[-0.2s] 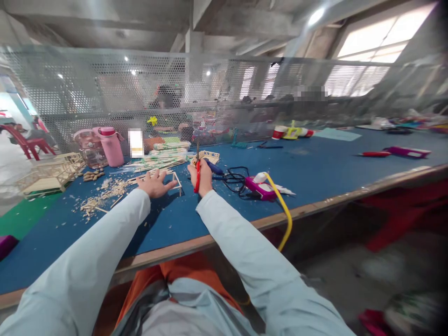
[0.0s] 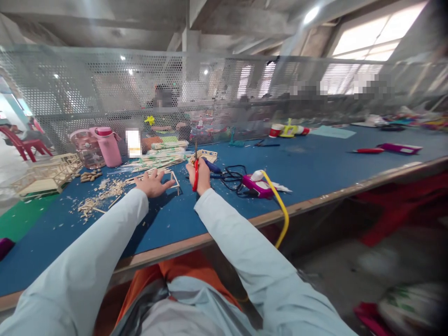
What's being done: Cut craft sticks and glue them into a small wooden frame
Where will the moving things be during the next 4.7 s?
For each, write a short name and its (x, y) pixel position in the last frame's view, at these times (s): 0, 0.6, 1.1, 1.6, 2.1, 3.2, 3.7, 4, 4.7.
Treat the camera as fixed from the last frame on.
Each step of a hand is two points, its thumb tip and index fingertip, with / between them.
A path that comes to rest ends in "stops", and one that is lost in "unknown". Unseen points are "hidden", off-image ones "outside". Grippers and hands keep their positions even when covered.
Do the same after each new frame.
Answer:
red and yellow handled scissors: (196, 164) (191, 172) (187, 174) (184, 175) (190, 171) (183, 176) (183, 177) (183, 177) (194, 167)
right hand: (188, 165)/(191, 164) (182, 172)/(185, 169) (176, 183)/(181, 177) (174, 186)/(179, 179) (176, 176)/(183, 173) (173, 184)/(178, 178) (172, 185)/(178, 180) (172, 185)/(178, 180) (183, 163)/(189, 171)

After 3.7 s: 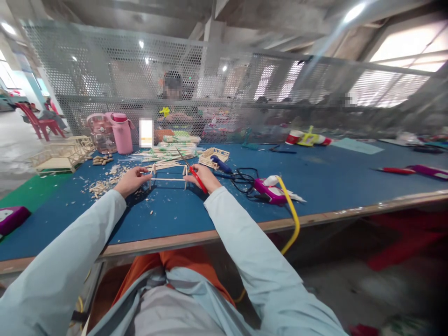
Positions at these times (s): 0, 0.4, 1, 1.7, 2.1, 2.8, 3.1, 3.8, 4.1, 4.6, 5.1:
red and yellow handled scissors: (193, 172) (193, 172) (207, 163) (206, 163) (206, 163) (202, 169) (191, 170) (195, 170) (195, 172) (185, 175) (180, 200)
small wooden stick frame: (169, 176) (169, 176) (170, 175) (170, 175) (168, 175) (154, 174) (163, 172) (167, 187) (171, 179) (165, 175) (150, 148)
left hand: (154, 176)/(149, 173) (152, 176)/(157, 165) (152, 166)/(160, 160) (196, 173)/(192, 163) (166, 163)/(162, 157) (152, 149)/(154, 145) (151, 149)/(154, 147) (152, 170)/(148, 162) (162, 157)/(161, 150) (173, 174)/(173, 180) (158, 168)/(157, 166)
right hand: (182, 178)/(188, 174) (182, 178)/(188, 174) (196, 158)/(200, 166) (196, 158)/(198, 165) (196, 158)/(199, 166) (193, 156)/(193, 166) (180, 164)/(180, 167) (182, 165)/(188, 164) (185, 166)/(188, 167) (172, 172)/(177, 169) (167, 204)/(166, 189)

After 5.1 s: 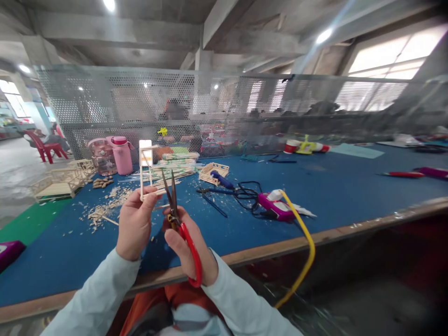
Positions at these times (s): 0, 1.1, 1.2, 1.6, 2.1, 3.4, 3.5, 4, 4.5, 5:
red and yellow handled scissors: (179, 227) (186, 240) (186, 240) (181, 239) (181, 231) (178, 216) (178, 217) (179, 220) (181, 221) (182, 224)
small wooden stick frame: (147, 175) (138, 165) (140, 168) (134, 170) (139, 164) (132, 160) (132, 161) (125, 169) (120, 214) (160, 239)
left hand: (155, 193)/(155, 190) (167, 209)/(164, 207) (166, 210)/(161, 203) (167, 209)/(166, 204) (168, 204)/(167, 200) (169, 188)/(168, 197) (169, 189)/(168, 199) (168, 191)/(168, 201) (165, 195)/(166, 200) (170, 200)/(170, 202)
right hand: (165, 233)/(164, 215) (178, 242)/(169, 235) (178, 242)/(170, 233) (172, 242)/(164, 229) (178, 239)/(163, 220) (166, 216)/(167, 215) (166, 217)/(167, 216) (166, 222)/(172, 222) (174, 223)/(166, 223) (168, 228)/(170, 228)

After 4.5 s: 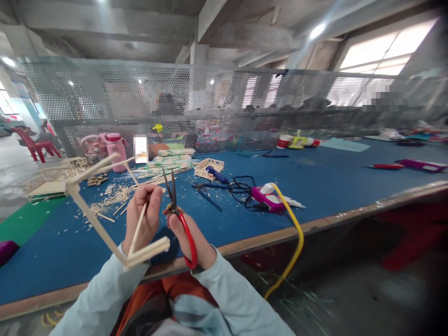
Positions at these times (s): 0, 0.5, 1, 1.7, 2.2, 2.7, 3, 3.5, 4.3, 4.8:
red and yellow handled scissors: (176, 215) (178, 218) (179, 217) (185, 194) (189, 179) (184, 185) (193, 179) (195, 201) (178, 222) (180, 219)
small wooden stick frame: (115, 210) (156, 233) (147, 222) (115, 185) (141, 192) (151, 190) (149, 194) (145, 205) (151, 172) (152, 171)
left hand: (160, 190)/(161, 195) (165, 195)/(166, 197) (164, 195)/(165, 199) (164, 193)/(162, 203) (169, 203)/(172, 207) (143, 168)/(139, 165) (153, 163)/(146, 162) (158, 176)/(156, 177) (161, 191)/(158, 185) (161, 195)/(161, 190)
right hand: (169, 217)/(162, 217) (163, 222)/(166, 222) (170, 214)/(166, 227) unknown

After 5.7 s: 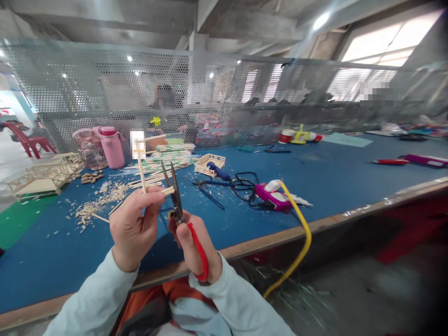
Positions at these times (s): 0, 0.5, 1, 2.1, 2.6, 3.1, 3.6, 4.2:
red and yellow handled scissors: (182, 221) (180, 223) (188, 217) hidden (231, 193) stops
small wooden stick frame: (146, 170) (143, 169) (140, 166) (158, 190) stops
left hand: (159, 200)/(165, 198) (159, 198)/(161, 196) (153, 193)/(160, 188) (125, 173)/(128, 173) (157, 185)/(152, 176) (159, 184)/(154, 176) (112, 172)/(115, 169) (137, 183)/(143, 179)
right hand: (179, 225)/(173, 237) (178, 228)/(164, 230) (190, 215)/(177, 227) unknown

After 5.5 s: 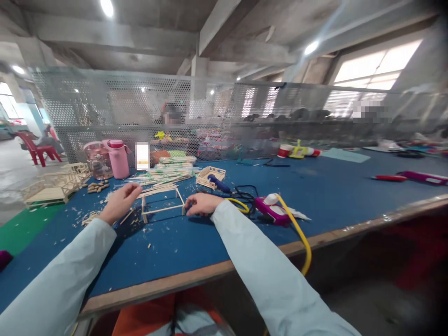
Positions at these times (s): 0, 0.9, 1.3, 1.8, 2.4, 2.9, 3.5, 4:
left hand: (142, 190)/(142, 190) (148, 193)/(146, 188) (161, 198)/(153, 189) (130, 184)/(134, 176) (132, 194)/(141, 189) (152, 190)/(148, 182) (161, 197)/(158, 188) (135, 208)/(142, 194)
right hand: (185, 210)/(185, 206) (179, 189)/(182, 182) (163, 196)/(170, 182) (190, 175)/(187, 169) (195, 184)/(189, 180) (170, 187)/(173, 177) (164, 192)/(170, 183) (186, 220)/(183, 213)

